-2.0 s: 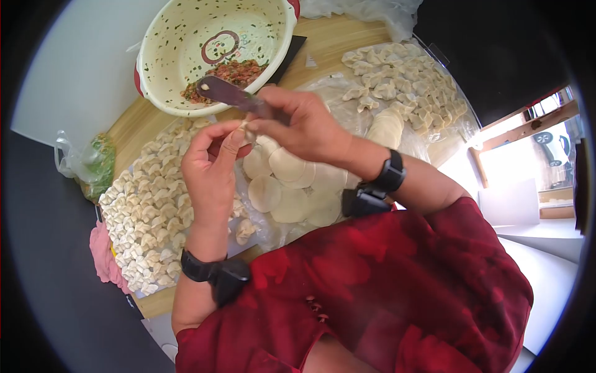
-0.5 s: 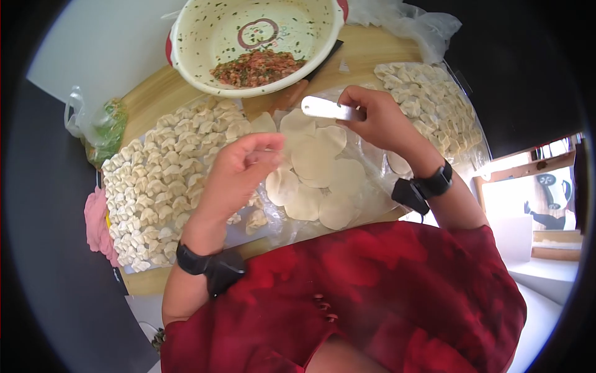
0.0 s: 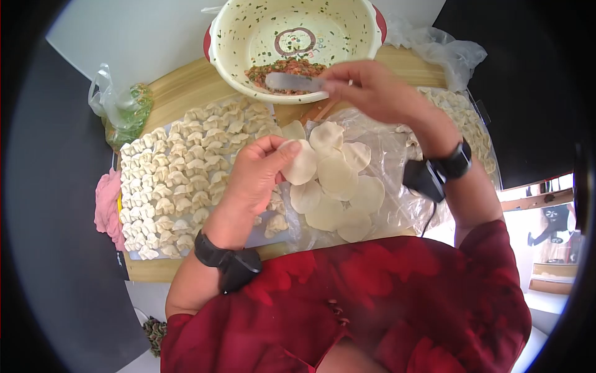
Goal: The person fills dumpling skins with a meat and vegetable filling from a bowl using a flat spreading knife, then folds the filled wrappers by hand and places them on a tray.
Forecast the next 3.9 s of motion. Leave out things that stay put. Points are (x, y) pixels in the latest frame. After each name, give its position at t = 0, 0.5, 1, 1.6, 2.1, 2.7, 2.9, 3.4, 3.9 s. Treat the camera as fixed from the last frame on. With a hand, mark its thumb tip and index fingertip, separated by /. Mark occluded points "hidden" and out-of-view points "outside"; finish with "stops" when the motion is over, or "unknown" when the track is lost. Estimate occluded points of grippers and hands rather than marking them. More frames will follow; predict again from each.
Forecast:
flat metal spreading knife: (300, 83) (305, 84) (309, 84) (299, 84) (299, 87) (300, 76) (307, 86) (292, 107) (288, 119)
round dumpling wrapper: (297, 161) (275, 129) (277, 120) (281, 122) (275, 118) (278, 119) (277, 118) (276, 119) (273, 126)
left hand: (294, 145)/(297, 148) (258, 119)/(270, 113) (259, 113)/(271, 105) (264, 114)/(276, 110) (256, 109)/(269, 103) (257, 111)/(271, 104) (257, 110)/(271, 103) (254, 112)/(269, 103) (250, 120)/(268, 107)
right hand: (329, 102)/(321, 90) (314, 69)/(315, 69) (325, 74)/(317, 73) (316, 72)/(311, 70) (327, 85)/(317, 82) (334, 69)/(315, 69) (331, 81)/(317, 80) (336, 123)/(312, 109) (341, 131)/(312, 116)

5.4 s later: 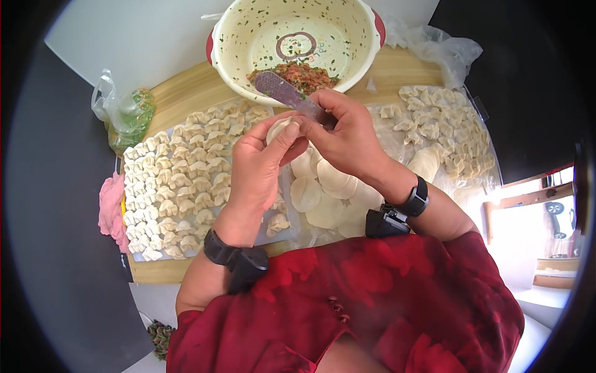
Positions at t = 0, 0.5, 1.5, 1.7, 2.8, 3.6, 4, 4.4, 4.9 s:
flat metal spreading knife: (292, 97) (312, 100) (364, 105) (379, 93) (330, 114) (296, 78) (304, 82) (310, 85) (304, 97)
round dumpling wrapper: (281, 131) (296, 131) (362, 114) (373, 112) hidden hidden hidden (369, 114) hidden
round dumpling wrapper: (324, 137) (324, 137) (324, 137) (324, 137) (324, 137) (289, 137) (283, 133) (283, 122) (279, 122)
left hand: (286, 122)/(296, 114) (285, 128)/(287, 122) (309, 137)/(307, 119) (304, 141)/(306, 127) (309, 152)/(313, 143) (286, 128)/(299, 125) (277, 121)/(289, 118) (268, 107)/(283, 102) (256, 109)/(276, 103)
right hand: (299, 124)/(306, 116) (305, 133)/(311, 124) (363, 126)/(361, 117) (383, 110)/(384, 107) (338, 133)/(344, 125) (317, 100)/(315, 92) (325, 72)/(323, 72) (326, 77)/(323, 78) (329, 98)/(317, 90)

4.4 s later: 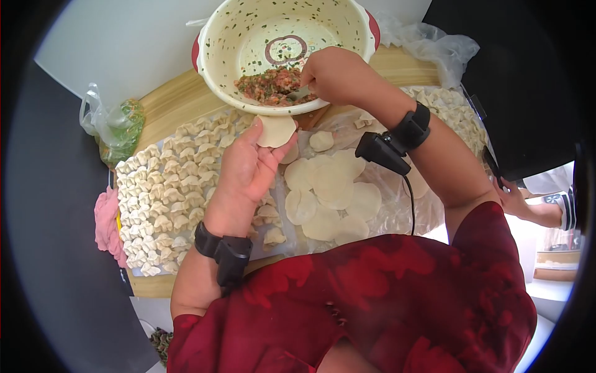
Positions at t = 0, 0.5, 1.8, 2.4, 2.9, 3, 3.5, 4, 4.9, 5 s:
flat metal spreading knife: (302, 92) (295, 107) (293, 84) (285, 94) (276, 113) (275, 118) (273, 134) (293, 132) (278, 186) (279, 195)
round dumpling wrapper: (275, 131) (271, 131) (268, 137) (262, 134) (258, 130) (258, 132) (255, 137) (256, 140) (281, 151) (281, 151)
left hand: (257, 119)/(274, 112) (246, 121)/(267, 113) (246, 132)/(263, 125) (239, 128)/(257, 120) (235, 125)/(252, 116) (234, 126)/(252, 116) (231, 133)/(249, 124) (228, 138)/(252, 127) (242, 141)/(275, 127) (241, 140)/(277, 126)
right hand: (318, 83)/(315, 84) (322, 107)/(309, 99) (314, 78)/(302, 74) (307, 92)/(292, 87) (322, 124)/(299, 111) (322, 132)/(297, 119) (324, 142)/(301, 134) (331, 143)/(322, 133) (312, 170)/(298, 159) (315, 173)/(297, 166)

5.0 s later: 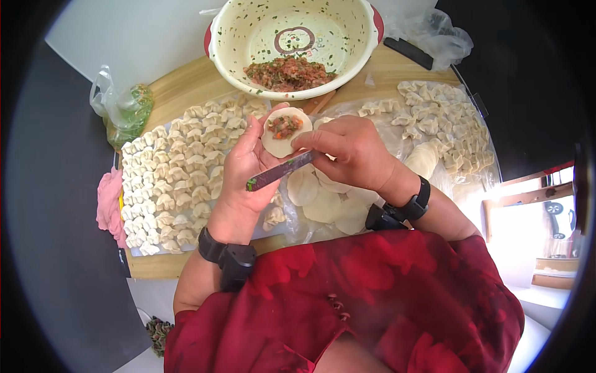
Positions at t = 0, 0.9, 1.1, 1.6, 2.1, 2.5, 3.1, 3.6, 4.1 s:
flat metal spreading knife: (282, 170) (295, 154) (310, 99) (348, 96) (340, 113) (326, 123) (330, 117) (385, 109) (388, 127)
round dumpling wrapper: (286, 131) (291, 133) (295, 134) (299, 130) (299, 127) (301, 129) (312, 123) (385, 123) hidden
left hand: (249, 116)/(283, 106) (257, 118)/(291, 111) (273, 118)/(299, 111) (283, 125)/(290, 117) (293, 133)/(290, 118) (297, 132)/(294, 126) (306, 127)/(303, 125) (291, 133)/(290, 115) (286, 140)/(289, 128)
right hand: (317, 151)/(301, 141) (315, 153)/(309, 143) (310, 126)/(317, 126) (321, 113)/(321, 114) (310, 134)/(315, 126) (312, 132)/(315, 123) (320, 126)/(324, 125) (387, 122)/(389, 119) (384, 126)/(384, 115)

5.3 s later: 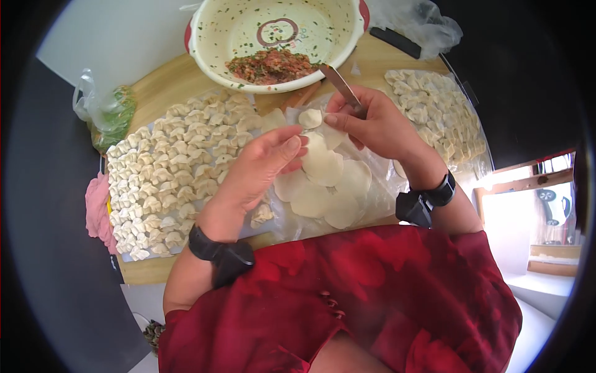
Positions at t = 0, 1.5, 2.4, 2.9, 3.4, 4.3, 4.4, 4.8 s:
flat metal spreading knife: (343, 89) (278, 72) (262, 92) (270, 74) (266, 77) (251, 88) (250, 94) (273, 66)
round dumpling wrapper: hidden (255, 110) (253, 106) (249, 107) (246, 107) stops
left hand: (294, 138)/(302, 133) (233, 99)/(249, 95) (226, 97)/(245, 90) (225, 97)/(241, 90) (223, 98)/(239, 90) (216, 97)/(235, 92) (217, 98)/(235, 93) (221, 100)/(238, 95)
right hand: (329, 118)/(333, 115) (297, 65)/(291, 64) (300, 102)/(280, 91) (294, 69)/(288, 68) (292, 77)/(284, 72) (295, 98)/(271, 87) (296, 103)/(273, 94) (299, 62)/(287, 59)

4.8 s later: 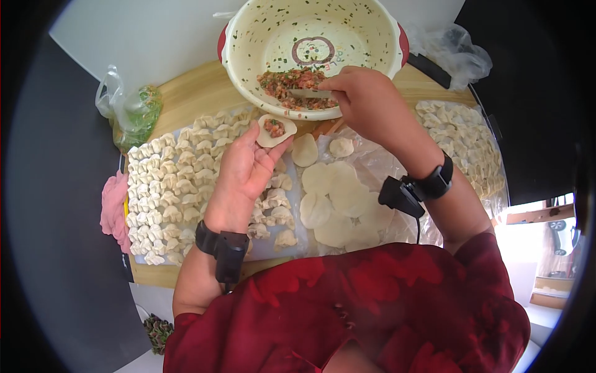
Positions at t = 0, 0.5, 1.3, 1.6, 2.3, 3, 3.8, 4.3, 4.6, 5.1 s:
flat metal spreading knife: (311, 93) (305, 105) (301, 141) (311, 140) (300, 133) (322, 98) (327, 87) (313, 108) (304, 108) (326, 111)
round dumpling wrapper: (276, 131) (276, 130) (277, 138) (280, 138) (290, 139) (293, 126) (303, 136) (300, 133) (301, 133) (318, 140)
left hand: (254, 121)/(271, 117) (255, 122)/(273, 117) (252, 130)/(274, 120) (255, 129)/(278, 120) (264, 125)/(287, 120) (259, 107)/(288, 102) (292, 128)/(307, 120) (288, 133)/(295, 121) (294, 139)/(294, 125) (313, 140)/(308, 133)
right hand: (338, 93)/(326, 87) (332, 105)/(320, 100) (350, 155)/(324, 141) (359, 157)/(334, 140) (358, 145)/(330, 132) (329, 142)/(327, 116) (313, 123)/(314, 118) (310, 139)/(316, 130) (311, 137)/(317, 129) (327, 137)/(333, 138)

